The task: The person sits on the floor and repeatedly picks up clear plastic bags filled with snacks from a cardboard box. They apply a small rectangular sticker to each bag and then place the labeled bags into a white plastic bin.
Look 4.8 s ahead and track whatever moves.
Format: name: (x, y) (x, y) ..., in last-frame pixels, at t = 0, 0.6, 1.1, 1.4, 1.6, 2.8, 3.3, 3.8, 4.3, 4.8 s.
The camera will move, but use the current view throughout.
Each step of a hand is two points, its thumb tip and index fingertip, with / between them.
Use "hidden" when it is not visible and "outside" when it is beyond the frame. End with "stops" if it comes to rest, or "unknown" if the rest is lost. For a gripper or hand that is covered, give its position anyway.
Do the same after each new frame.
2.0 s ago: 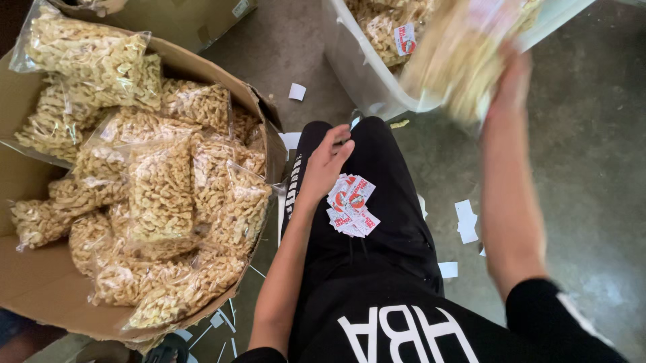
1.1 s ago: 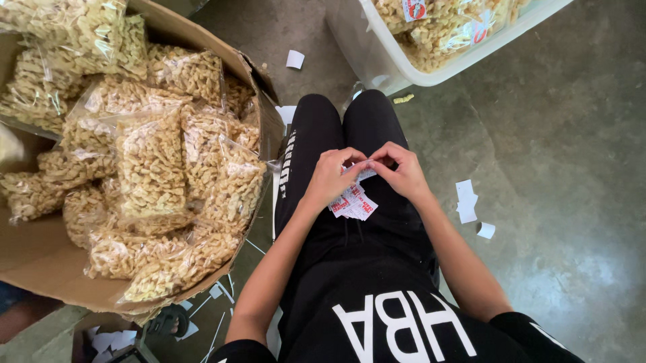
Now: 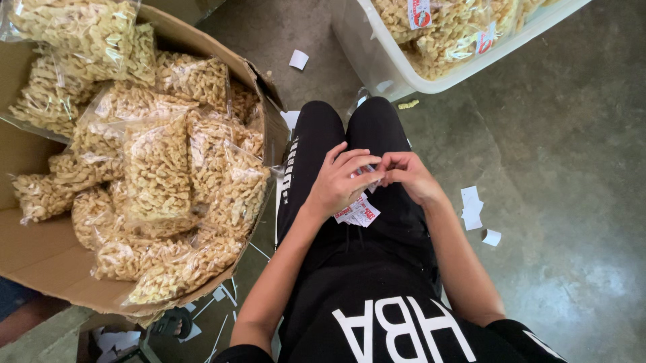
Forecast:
clear bag of snacks: (238, 194) (238, 194) (238, 185) (232, 190) (194, 159) hidden hidden hidden hidden hidden
red and white sticker: (371, 176) (365, 149) (394, 140) (387, 150) (384, 144) hidden hidden hidden hidden hidden
red and white sticker: hidden hidden hidden hidden hidden hidden (341, 189) (345, 190) (349, 180) (357, 187)
left hand: (371, 182)/(378, 174) (346, 155)/(339, 152) (250, 212)/(219, 190) (246, 211)/(211, 184) (207, 174)/(187, 153) unknown
right hand: (382, 177)/(380, 175) (380, 165)/(384, 154) (409, 152)/(411, 151) (404, 155)/(406, 154) (402, 152)/(405, 154) (392, 151)/(394, 147) (356, 216)/(359, 197) (363, 195)/(368, 188) (359, 181)/(360, 178) (374, 184)/(375, 182)

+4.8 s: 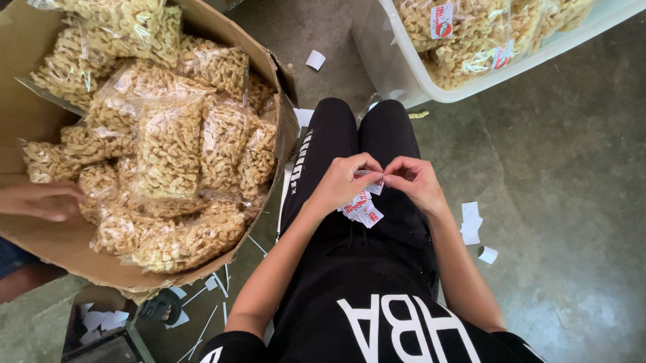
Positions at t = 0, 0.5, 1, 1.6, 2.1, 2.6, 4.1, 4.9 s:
clear bag of snacks: (170, 151) (170, 151) (170, 151) (170, 151) (170, 151) (170, 151) (357, 154) (376, 160)
red and white sticker: (369, 179) (389, 173) (411, 204) (374, 138) (363, 141) (361, 144) (476, 102) (374, 169)
left hand: (378, 176)/(377, 172) (388, 180)/(396, 173) (408, 192)/(420, 191) (345, 151)/(343, 146) (334, 144)/(338, 139) (334, 155)/(340, 153) (352, 170)/(331, 132) (361, 168)/(350, 139)
right hand: (386, 178)/(387, 177) (397, 178)/(397, 176) (427, 191)/(424, 189) (410, 169)/(417, 147) (382, 143)/(386, 132) (378, 145)/(385, 133) (450, 150)/(472, 125) (394, 173)/(410, 160)

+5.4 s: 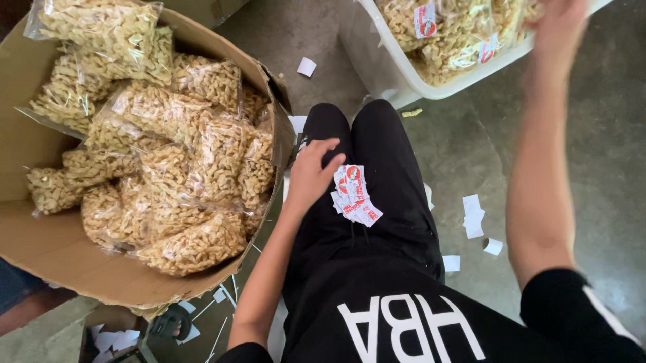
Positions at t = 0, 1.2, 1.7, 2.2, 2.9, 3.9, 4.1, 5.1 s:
clear bag of snacks: (217, 159) (217, 159) (217, 159) (217, 159) (211, 161) (375, 126) (360, 138) (353, 155)
red and white sticker: hidden (357, 177) (363, 182) (378, 170) (392, 161) (439, 77) (459, 67) (427, 97)
white sticker backing paper: hidden hidden (370, 179) (455, 169) hidden hidden hidden hidden
left hand: (343, 158)/(337, 140) (366, 176)/(365, 169) (372, 177)/(370, 168) (365, 157)/(364, 154) (221, 174)/(176, 164) (353, 186)/(335, 120) (361, 177)/(337, 129) (356, 181)/(322, 135)

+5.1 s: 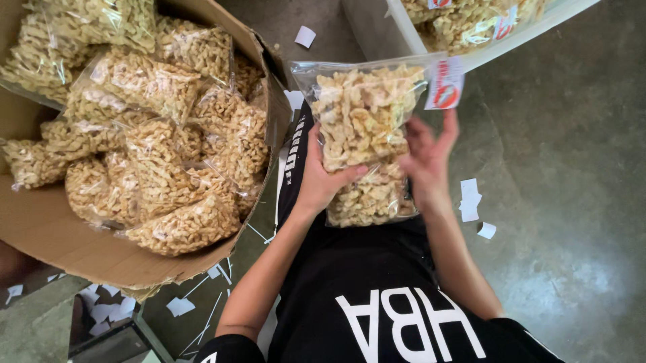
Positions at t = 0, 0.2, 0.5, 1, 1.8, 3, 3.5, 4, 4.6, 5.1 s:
clear bag of snacks: (365, 143) (357, 144) (361, 150) (384, 152) (579, 33) outside outside stops
red and white sticker: (445, 83) (424, 156) (368, 168) (401, 149) (631, 1) outside outside outside stops
left hand: (364, 170)/(329, 119) (352, 161)/(322, 120) (345, 164)/(325, 127) (374, 153)/(350, 120) (370, 164)/(367, 139) outside outside outside outside outside
right hand: (401, 159)/(449, 111) (437, 150)/(438, 146) (386, 160)/(387, 165) (387, 172)/(413, 128) (634, 22)/(591, 10) outside outside outside outside (428, 19)/outside

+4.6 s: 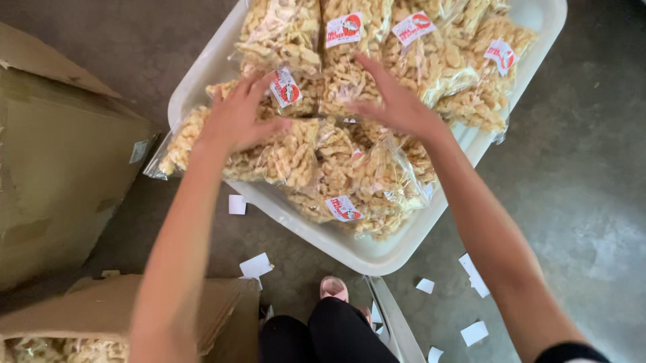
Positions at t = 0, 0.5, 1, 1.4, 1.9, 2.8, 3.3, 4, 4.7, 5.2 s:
labeled bag of snacks: (247, 151) (277, 153) outside stops
labeled bag of snacks: (358, 197) (336, 221) (355, 292) stops
left hand: (292, 124)/(270, 71) (263, 162)/(311, 138) (305, 237)/(306, 204) outside outside outside outside outside outside outside
right hand: (350, 110)/(361, 56) (355, 251)/(379, 210) (355, 275)/(365, 237) outside outside outside outside outside outside outside

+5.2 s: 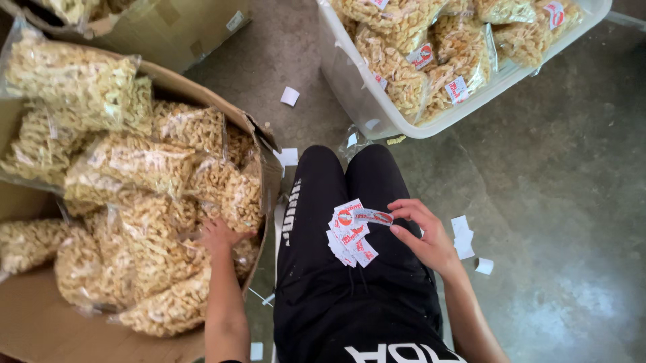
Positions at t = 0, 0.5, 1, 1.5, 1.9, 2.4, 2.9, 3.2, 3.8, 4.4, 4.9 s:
clear bag of snacks: (232, 202) (235, 241) (338, 188) (411, 146) (377, 186) (387, 211) (400, 216) (464, 124) outside stops
red and white sticker: (372, 217) (410, 186) (638, 194) (599, 162) (568, 250) (411, 237) (423, 214) (495, 106) outside stops
red and white sticker: hidden hidden hidden hidden hidden hidden hidden (344, 209) (343, 207) (351, 215) (364, 226)
left hand: (257, 235)/(214, 215) (244, 257)/(208, 242) (308, 240)/(278, 177) (375, 210)/(351, 146) (367, 198)/(348, 162) (363, 210)/(352, 172) (365, 199)/(369, 185) (341, 217)/(327, 187) (340, 208)/(342, 200) (359, 215)/(357, 206) (375, 224)/(373, 218)
right hand: (394, 232)/(392, 221) (390, 227)/(396, 186) (405, 228)/(474, 140) (469, 192)/(471, 155) (466, 214)/(482, 193) (402, 209)/(402, 209) (405, 222)/(409, 187) (476, 131)/(461, 126) (361, 199)/(357, 189) (361, 215)/(360, 213) (376, 224)/(380, 221)

